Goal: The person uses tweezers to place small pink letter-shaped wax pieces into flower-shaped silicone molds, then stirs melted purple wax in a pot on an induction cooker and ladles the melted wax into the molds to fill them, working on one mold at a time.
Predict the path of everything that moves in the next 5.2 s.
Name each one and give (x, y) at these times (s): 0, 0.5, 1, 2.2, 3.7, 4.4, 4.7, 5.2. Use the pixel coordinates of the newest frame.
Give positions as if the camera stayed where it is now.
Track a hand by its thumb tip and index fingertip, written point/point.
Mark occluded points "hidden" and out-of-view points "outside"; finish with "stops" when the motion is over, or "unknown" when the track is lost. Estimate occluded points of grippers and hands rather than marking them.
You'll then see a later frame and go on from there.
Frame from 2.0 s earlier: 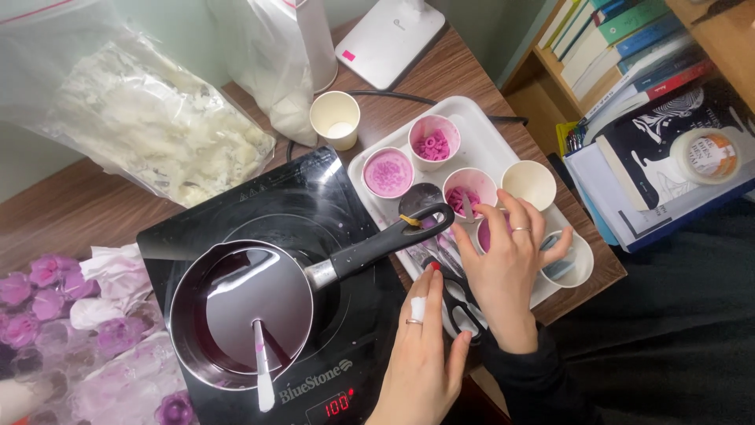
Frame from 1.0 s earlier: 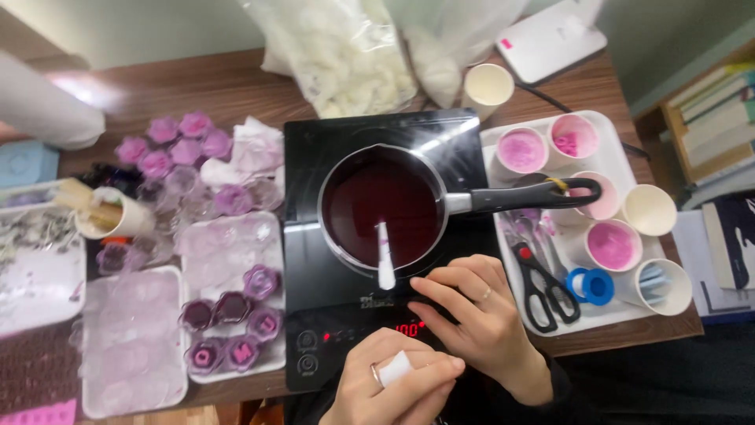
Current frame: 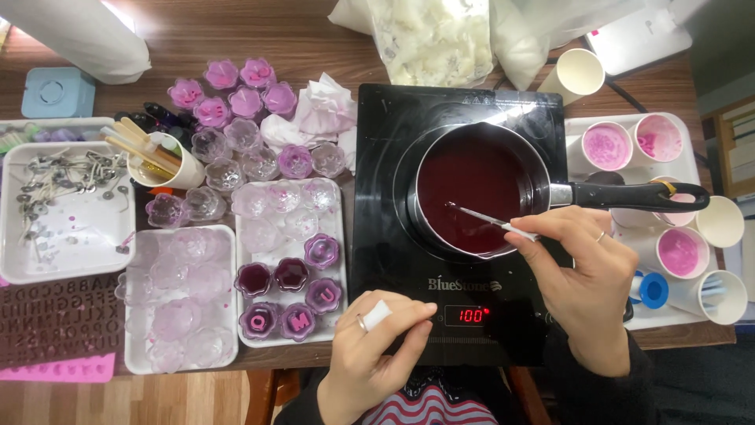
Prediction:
long metal spoon with white handle tip: (486, 220) (512, 233) (462, 210) (504, 228) (523, 210) (519, 228) (493, 190) (513, 209)
left hand: (429, 322)/(428, 307) (426, 321)/(423, 301) (427, 318)/(424, 294) (431, 316)/(426, 286) (433, 314)/(427, 282) (436, 309)/(431, 279) (440, 311)/(436, 277) (442, 310)/(437, 276)
right hand: (508, 234)/(519, 220) (567, 241)/(570, 232) (491, 230)/(495, 222) (554, 246)/(555, 236) (573, 227)/(570, 220) (566, 227)/(564, 230) (507, 201)/(514, 201) (540, 211)/(542, 212)

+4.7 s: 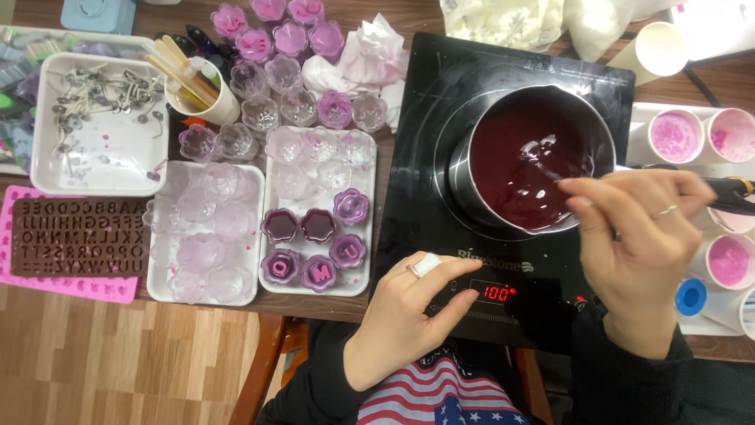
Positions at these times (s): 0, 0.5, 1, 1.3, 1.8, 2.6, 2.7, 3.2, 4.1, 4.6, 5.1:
long metal spoon with white handle tip: (554, 177) (574, 201) (559, 230) (550, 184) (585, 216) (547, 222) (568, 218) (526, 195) (594, 203) (572, 227) (521, 212)
left hand: (474, 297)/(475, 262) (476, 296)/(475, 260) (483, 299)/(483, 262) (493, 303)/(495, 266) (478, 294)/(481, 261) (479, 293)/(482, 257) (479, 292)/(481, 258) (481, 294)/(483, 259) (481, 293)/(483, 258) (477, 290)/(478, 256) (488, 289)/(490, 254)
right hand: (567, 191)/(574, 192) (602, 207)/(602, 208) (590, 224)/(596, 235) (564, 202)/(569, 197) (640, 214)/(637, 224) (586, 211)/(581, 216) (614, 198)/(610, 214) (564, 201)/(559, 199) (628, 197)/(624, 207) (613, 219)/(610, 225) (529, 243)/(529, 227)

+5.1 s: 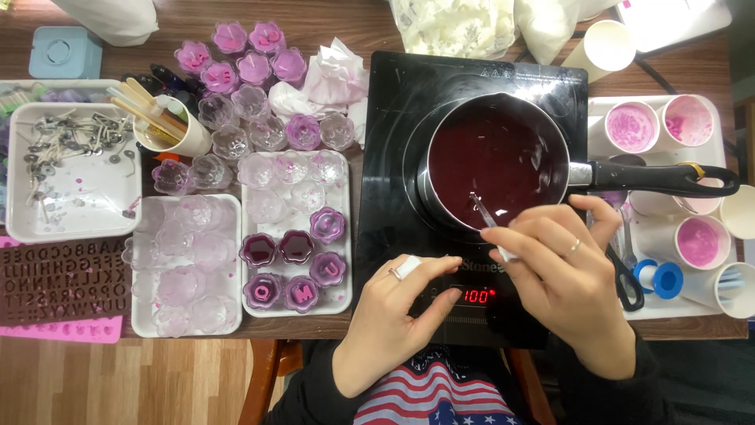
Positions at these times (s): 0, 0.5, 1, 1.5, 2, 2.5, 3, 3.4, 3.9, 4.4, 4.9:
long metal spoon with white handle tip: (486, 216) (499, 216) (499, 216) (499, 216) (499, 216) (499, 216) (499, 216) (499, 216) (510, 211) (549, 202) (544, 209)
clear flower-shaped mold: (265, 205) (265, 205) (265, 205) (265, 205) (263, 200) (267, 223) (422, 304) (453, 311) (455, 304) (465, 295) (463, 283)
left hand: (458, 294)/(456, 260) (419, 286)/(417, 260) (273, 247)/(251, 226) (245, 231)/(240, 202) (237, 232)/(231, 200) (283, 258)/(226, 196) (437, 336)/(404, 268) (470, 339)/(441, 282) (476, 339)/(441, 282) (480, 323)/(454, 271) (482, 314)/(452, 257)
right hand: (492, 246)/(490, 231) (456, 265)/(461, 250) (301, 252)/(293, 237) (272, 224)/(270, 216) (271, 223)/(274, 220) (286, 258)/(271, 240) (438, 347)/(435, 327) (519, 296)/(535, 267) (524, 244)/(528, 238) (631, 210)/(614, 206) (644, 224)/(625, 221)

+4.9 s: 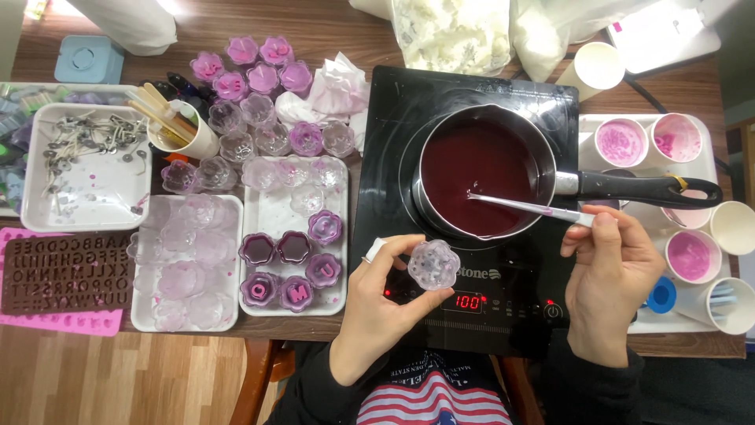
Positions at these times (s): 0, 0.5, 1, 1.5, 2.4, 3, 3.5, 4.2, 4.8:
long metal spoon with white handle tip: (519, 205) (525, 198) (542, 202) (529, 244) (551, 208) (517, 209) (537, 202) (528, 252) (548, 220)
clear flower-shaped mold: (433, 264) (433, 245) (437, 240) stops
left hand: (449, 293)/(422, 239) (447, 273)/(422, 220) (451, 266)/(424, 215) stops
right hand: (605, 215)/(588, 213) (624, 213)/(607, 214) (646, 218)/(629, 222) (643, 246)/(622, 251) (654, 232)/(633, 245) (606, 213)/(583, 219) (637, 218)/(618, 227) (636, 257)/(610, 266) (666, 244)/(630, 251)

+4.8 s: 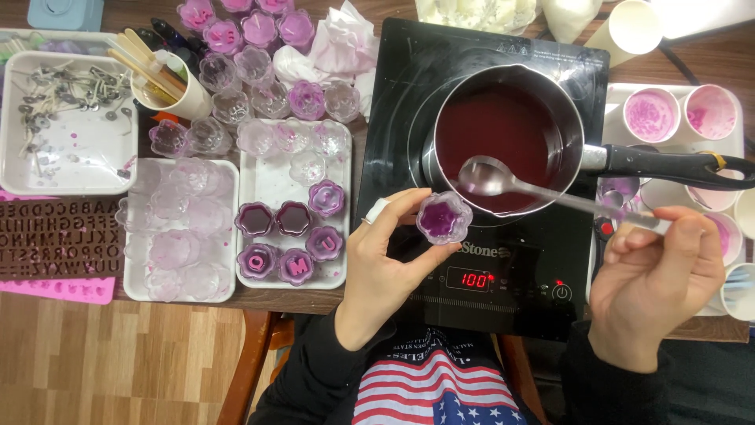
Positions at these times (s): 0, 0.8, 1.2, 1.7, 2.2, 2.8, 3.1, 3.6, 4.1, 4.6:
long metal spoon with white handle tip: (560, 198) (531, 186) (556, 190) (542, 227) (551, 223) (539, 191) (530, 184) (551, 182) (537, 222) (529, 250)
right hand: (694, 228)/(652, 235) (638, 195)/(608, 200) (679, 205)/(643, 217) (665, 233)/(627, 245) (675, 240)/(644, 244) (632, 197)/(598, 202) (633, 193)/(604, 200) (666, 199)/(634, 212) (654, 227)/(625, 240) (674, 303)/(645, 273)

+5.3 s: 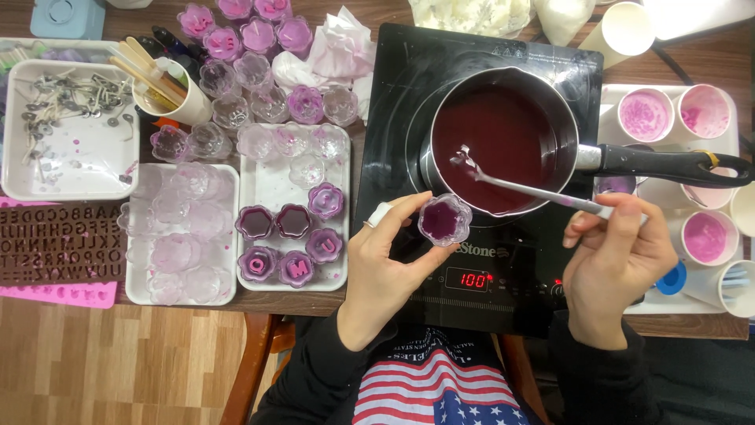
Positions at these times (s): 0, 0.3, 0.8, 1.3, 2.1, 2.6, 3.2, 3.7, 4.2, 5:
long metal spoon with white handle tip: (537, 194) (526, 187) (549, 184) (531, 226) (557, 188) (525, 191) (543, 189) (532, 229) (544, 235) (527, 189)
right hand: (634, 202)/(600, 208) (627, 194)/(599, 201) (660, 200)/(632, 212) (652, 232)/(620, 244) (677, 218)/(635, 225) (625, 202)/(596, 206) (654, 204)/(624, 215) (646, 237)/(613, 248) (684, 254)/(642, 261) (630, 194)/(601, 202)

